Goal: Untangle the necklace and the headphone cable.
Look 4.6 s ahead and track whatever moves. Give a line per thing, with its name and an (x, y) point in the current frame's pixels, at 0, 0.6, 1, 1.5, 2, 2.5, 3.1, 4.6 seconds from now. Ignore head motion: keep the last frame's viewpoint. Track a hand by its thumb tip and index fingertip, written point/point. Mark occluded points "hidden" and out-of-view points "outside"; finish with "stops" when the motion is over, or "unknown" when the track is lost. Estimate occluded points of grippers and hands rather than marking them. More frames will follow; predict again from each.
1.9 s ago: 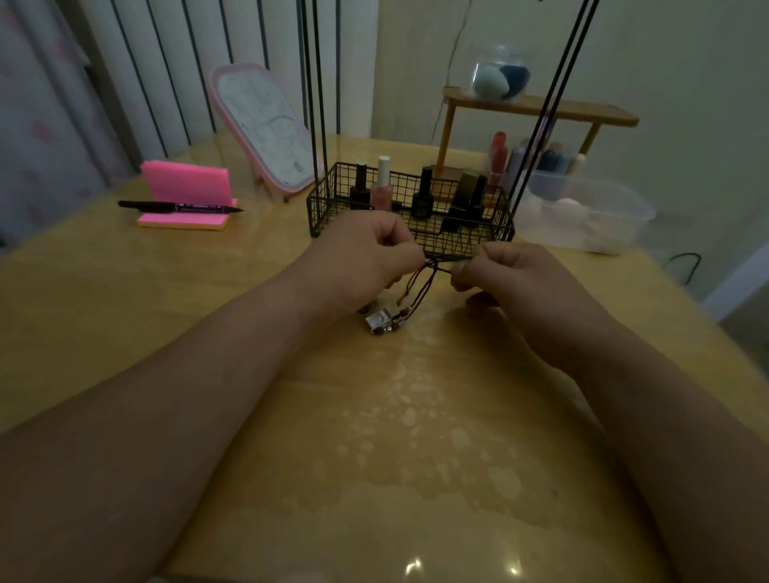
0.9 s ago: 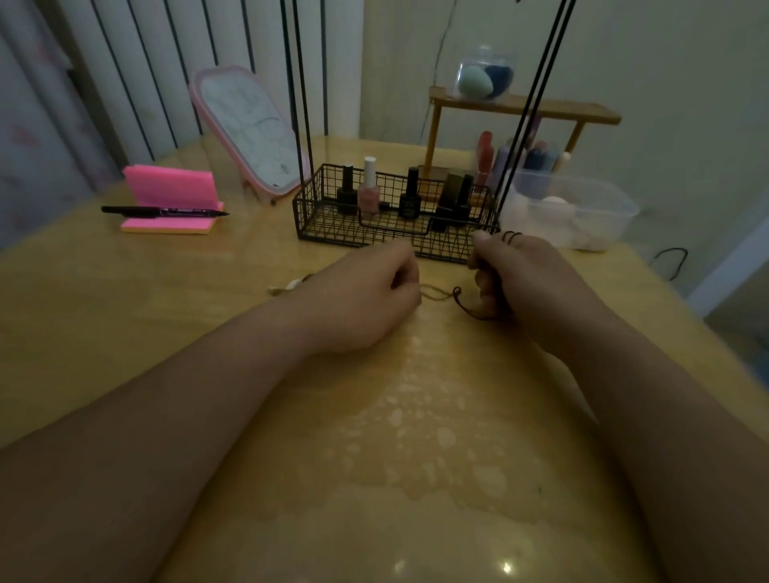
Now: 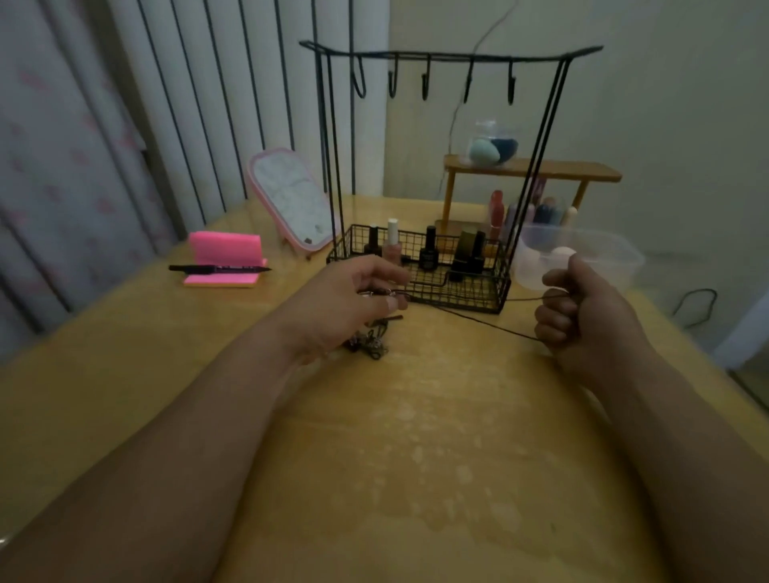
black cord necklace with silver square pendant: (463, 311) (445, 294) (418, 311) (425, 316) (400, 320) stops
black cord necklace with guitar pendant: (375, 337) (375, 337) (375, 337) (375, 337) (375, 337) (374, 336) (384, 336) (403, 346)
left hand: (395, 303)/(408, 277) (337, 284)/(356, 273) (327, 279)/(333, 279) (337, 277)/(327, 276) (373, 324)/(370, 334) (371, 353)/(369, 345) (389, 308)/(402, 306) (388, 311)/(401, 314)
right hand: (575, 259)/(549, 277) (574, 267)/(577, 262) (533, 301)/(531, 289) (545, 309)/(544, 286) (449, 320)/(438, 314) (422, 336)/(412, 329) (420, 319)/(414, 327) (425, 325)/(445, 356)

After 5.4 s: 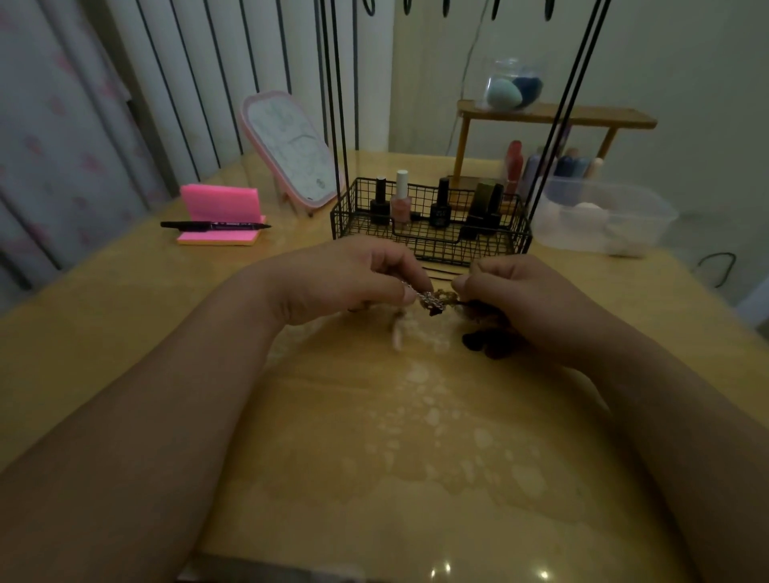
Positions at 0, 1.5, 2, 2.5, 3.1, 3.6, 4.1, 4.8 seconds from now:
black cord necklace with guitar pendant: (454, 305) (457, 299) (446, 279) (442, 300) (447, 299) (437, 308) (459, 271) (467, 293)
silver chain with white starfish charm: (423, 303) (425, 306) (421, 284) (425, 293) (436, 315) (428, 286) (431, 279) (448, 298)
left hand: (409, 297)/(429, 291) (436, 266)/(436, 274) (424, 252)/(426, 260) (430, 252)/(431, 264) (430, 297)/(439, 278) (413, 259)/(435, 273) (414, 258)/(452, 262) (426, 284)/(442, 269)
right hand: (450, 280)/(472, 309) (457, 278)/(448, 299) (465, 304)/(450, 270) (446, 275)/(441, 276) (470, 259)/(458, 267) (462, 280)/(444, 273) (474, 268)/(463, 277) (466, 287)/(449, 269)

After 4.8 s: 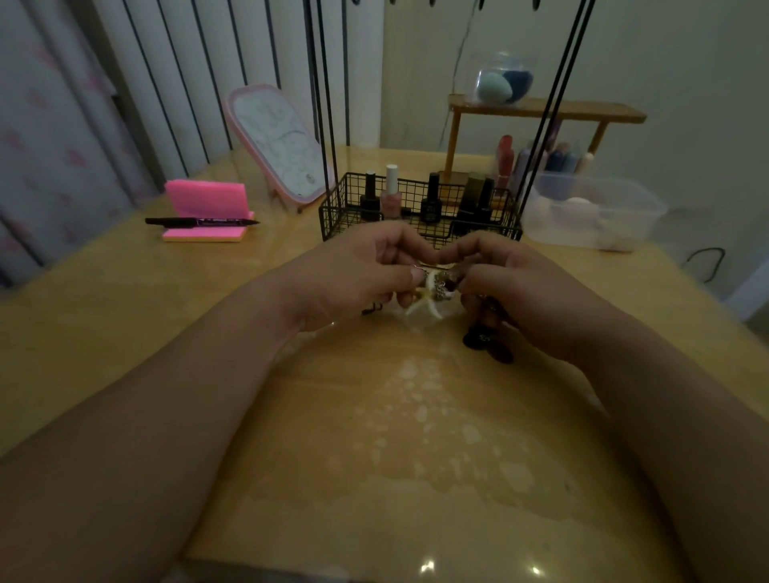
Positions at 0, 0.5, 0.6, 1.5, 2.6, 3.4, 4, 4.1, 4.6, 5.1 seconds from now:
black cord necklace with guitar pendant: (457, 287) (474, 319) (473, 319) (452, 281) (437, 263) (457, 272) (450, 290) (452, 309) (455, 302) (451, 266)
silver chain with white starfish charm: (433, 291) (438, 284) (441, 285) (426, 282) (389, 303) (422, 312) (425, 305) (418, 305) (432, 308) (434, 289)
left hand: (415, 279)/(431, 264) (402, 261)/(411, 263) (401, 261)/(413, 264) (403, 268)/(404, 266) (413, 268)/(419, 269) (429, 272)/(429, 270) (424, 258)/(427, 274) (429, 260)/(431, 280) (432, 260)/(428, 273) (432, 257)/(427, 253)
right hand: (455, 282)/(438, 264) (445, 292)/(436, 275) (455, 291)/(438, 268) (460, 277)/(446, 274) (455, 261)/(442, 291) (466, 260)/(463, 286) (453, 259)/(446, 255) (443, 268)/(439, 262) (444, 267)/(436, 268) (458, 257)/(452, 273)

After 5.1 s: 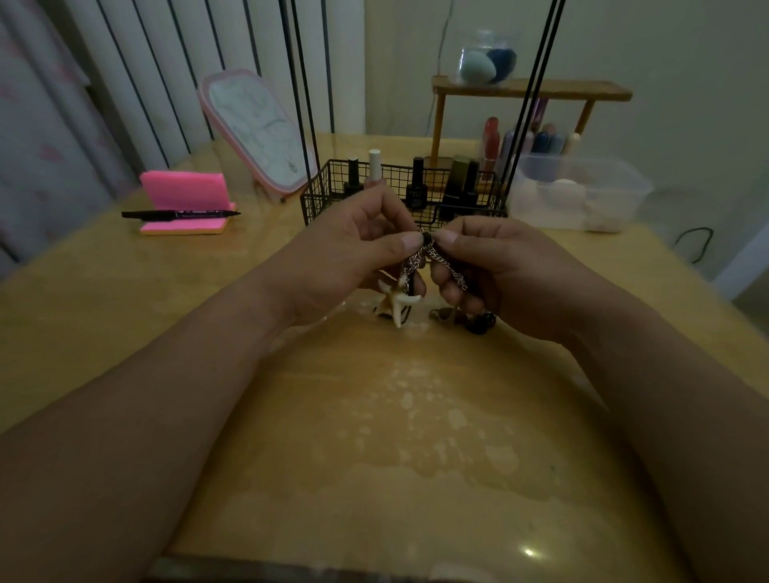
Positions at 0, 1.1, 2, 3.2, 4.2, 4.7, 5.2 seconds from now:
black cord necklace with guitar pendant: (433, 250) (456, 245) (516, 208) (440, 233) (420, 255) (459, 285) (458, 270)
silver chain with white starfish charm: (416, 274) (405, 311) (413, 313) (398, 311) stops
left hand: (414, 241)/(408, 237) (421, 269)/(422, 272) (386, 266)/(412, 270) (404, 207)/(392, 239) (397, 234)/(415, 238) (398, 237)/(425, 228) (414, 237)/(430, 231)
right hand: (440, 240)/(434, 256) (459, 219)/(447, 238) (537, 144)/(520, 178) (474, 209)/(472, 261) (436, 246)/(429, 278) (428, 251)/(429, 261) (448, 236)/(432, 255)

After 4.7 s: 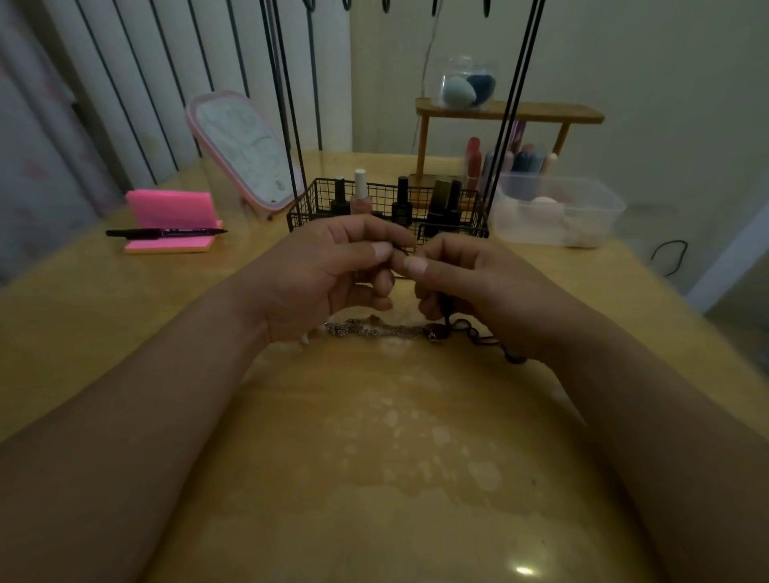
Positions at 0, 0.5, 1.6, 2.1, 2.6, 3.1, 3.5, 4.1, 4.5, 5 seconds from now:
black cord necklace with guitar pendant: (442, 303) (442, 289) (381, 332) (453, 293) (432, 253) (432, 251) (435, 264) (427, 273) (430, 269) (423, 273)
left hand: (382, 257)/(408, 248) (398, 256)/(414, 251) (320, 279)/(336, 260) (443, 270)/(443, 270) (410, 252)/(415, 253) (417, 256)/(422, 256) (422, 266)/(425, 272) (419, 264)/(425, 273) (411, 266)/(417, 272) (417, 261)/(417, 269)
right hand: (411, 271)/(413, 279) (431, 255)/(416, 274) (382, 301)/(360, 268) (460, 274)/(446, 247) (446, 261)/(432, 271) (444, 249)/(424, 275) (445, 257)/(436, 268) (434, 268)/(432, 272) (440, 257)/(432, 271) (428, 272)/(431, 276)

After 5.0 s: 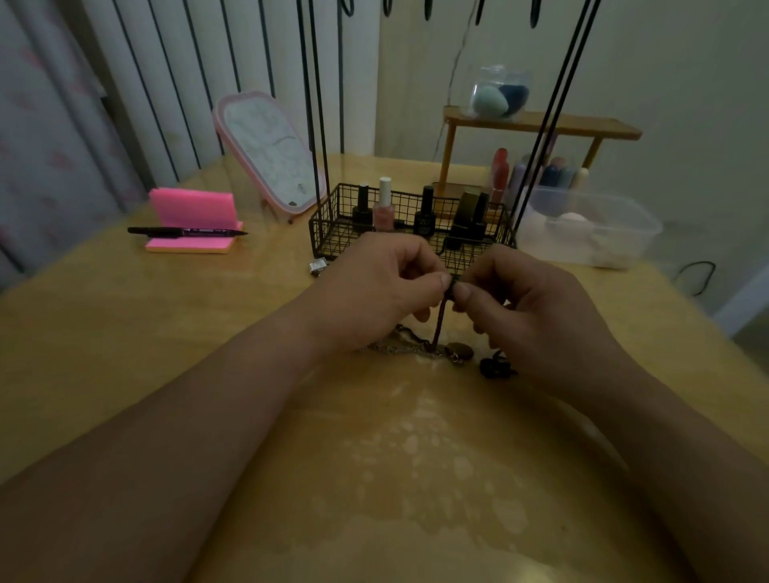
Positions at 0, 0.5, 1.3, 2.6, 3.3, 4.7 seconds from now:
black cord necklace with guitar pendant: (451, 292) (463, 293) (469, 288) (462, 286) (449, 287) (451, 295)
left hand: (444, 279)/(444, 287) (443, 280)/(451, 284) (447, 288)/(448, 297) (443, 276)/(444, 283) (435, 281)/(439, 281) (439, 266)/(448, 263)
right hand: (456, 293)/(459, 297) (473, 271)/(465, 282) (470, 283)/(467, 287) (486, 269)/(486, 273) (498, 264)/(499, 269) (484, 266)/(482, 286)

